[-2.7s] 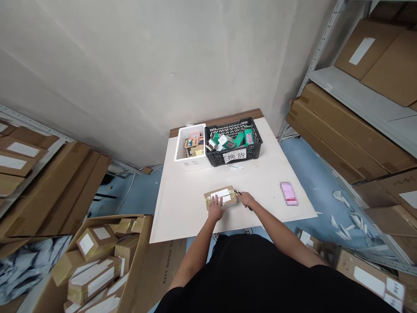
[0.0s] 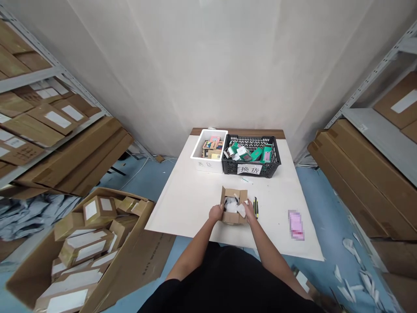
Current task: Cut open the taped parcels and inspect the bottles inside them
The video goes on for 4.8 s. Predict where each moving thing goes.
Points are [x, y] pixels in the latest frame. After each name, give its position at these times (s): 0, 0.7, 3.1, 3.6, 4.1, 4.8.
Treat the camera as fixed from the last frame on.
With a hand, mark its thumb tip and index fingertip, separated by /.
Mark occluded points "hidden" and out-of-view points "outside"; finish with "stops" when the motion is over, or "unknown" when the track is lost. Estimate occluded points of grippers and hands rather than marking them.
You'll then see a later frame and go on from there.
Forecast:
left hand: [222, 205]/[220, 208] [229, 216]/[229, 217] [232, 226]/[231, 224] [232, 227]/[231, 224] unknown
right hand: [242, 200]/[244, 197] [240, 207]/[241, 199] [232, 202]/[232, 195] [236, 205]/[234, 195] [240, 203]/[238, 197] [232, 200]/[237, 198]

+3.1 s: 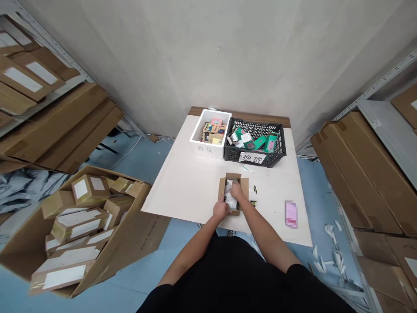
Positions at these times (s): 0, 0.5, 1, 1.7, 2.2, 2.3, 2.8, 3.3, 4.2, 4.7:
green and white product box: hidden hidden hidden hidden hidden hidden [237, 189] [232, 196] [229, 194] [229, 190]
right hand: [231, 190]/[231, 183] [234, 194]/[233, 183] [240, 193]/[238, 186] [232, 189]/[237, 187] [229, 189]/[233, 181] [230, 188]/[234, 180] [242, 176]/[242, 172] [230, 182]/[230, 181] [229, 187]/[232, 182] [226, 204]/[223, 201]

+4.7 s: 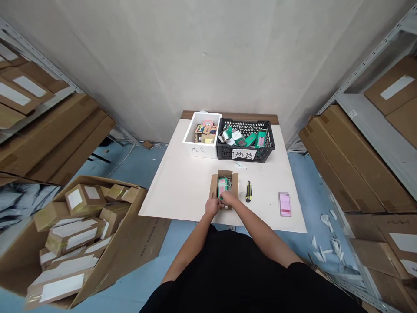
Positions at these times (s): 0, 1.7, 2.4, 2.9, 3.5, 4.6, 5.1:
small cardboard parcel: [224, 190] [225, 190] [224, 189] [215, 189] [203, 189] stops
green and white product box: [224, 187] hidden hidden [229, 176] [229, 189] stops
right hand: [223, 201]/[220, 198] [228, 181]/[224, 181] [223, 179]/[223, 176] [233, 173]/[233, 170] [228, 182]/[230, 182] [231, 179]/[233, 184] [231, 180]/[233, 183]

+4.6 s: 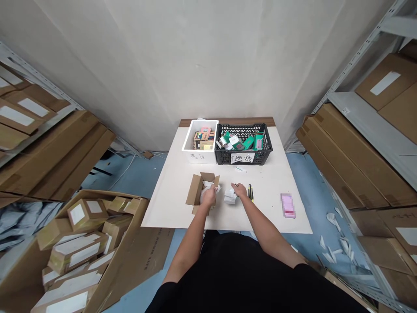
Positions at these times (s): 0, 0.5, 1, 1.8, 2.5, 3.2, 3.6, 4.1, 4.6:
white plastic packing wrap: [229, 197] [230, 198] [206, 193] stops
left hand: [216, 189]/[215, 190] [226, 195]/[229, 193] [202, 192]/[197, 183] [229, 190]/[232, 180] [233, 198]/[229, 191] [229, 201]/[237, 190] [235, 195]/[229, 189] [231, 197]/[233, 184] [228, 196]/[229, 187]
right hand: [232, 184]/[234, 188] [232, 184]/[234, 188] [231, 188]/[235, 186] [237, 192]/[240, 185] [236, 190]/[237, 184] [235, 185]/[235, 186] [238, 185]/[237, 183] [233, 193]/[235, 189] [230, 190]/[235, 183]

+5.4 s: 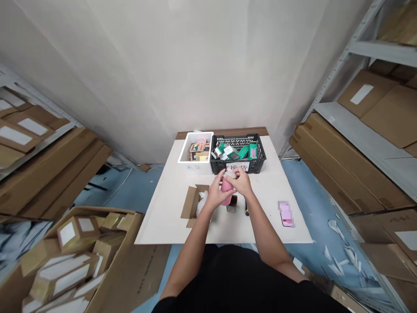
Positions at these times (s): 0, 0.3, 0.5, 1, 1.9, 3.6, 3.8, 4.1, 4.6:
green and white product box: [232, 203] [232, 203] [232, 203] [232, 203] [232, 203] [232, 206] [230, 204] [227, 200] [227, 196]
pink bottle with silver cap: [227, 188] [223, 185] [225, 183] [226, 182] [224, 182] [229, 195] [230, 194] [224, 189] [219, 184]
left hand: [231, 189]/[222, 170] [225, 180]/[208, 162] [227, 179]/[209, 160] [227, 176]/[209, 158] [227, 177]/[208, 159] [229, 195]/[225, 182] [230, 193]/[226, 181] [224, 187]/[218, 177] [218, 182]/[212, 172]
right hand: [226, 176]/[232, 174] [225, 191]/[225, 170] [222, 194]/[232, 167] [224, 194]/[234, 168] [225, 198]/[238, 170] [231, 206]/[234, 197] unknown

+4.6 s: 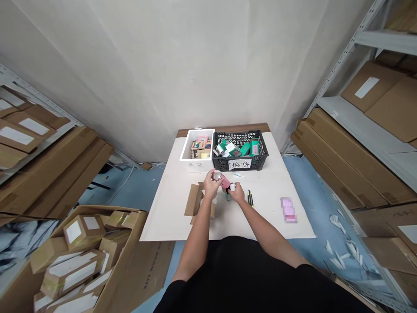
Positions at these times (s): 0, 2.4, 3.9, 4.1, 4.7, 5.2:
left hand: [222, 179]/[215, 169] [230, 195]/[225, 186] [228, 200]/[230, 194] [229, 200]/[231, 196] [231, 202]/[231, 197] [231, 195]/[229, 187]
right hand: [229, 190]/[234, 184] [233, 200]/[232, 194] [235, 199]/[232, 195] [235, 199]/[231, 196] [235, 198]/[233, 196] [236, 193]/[237, 187]

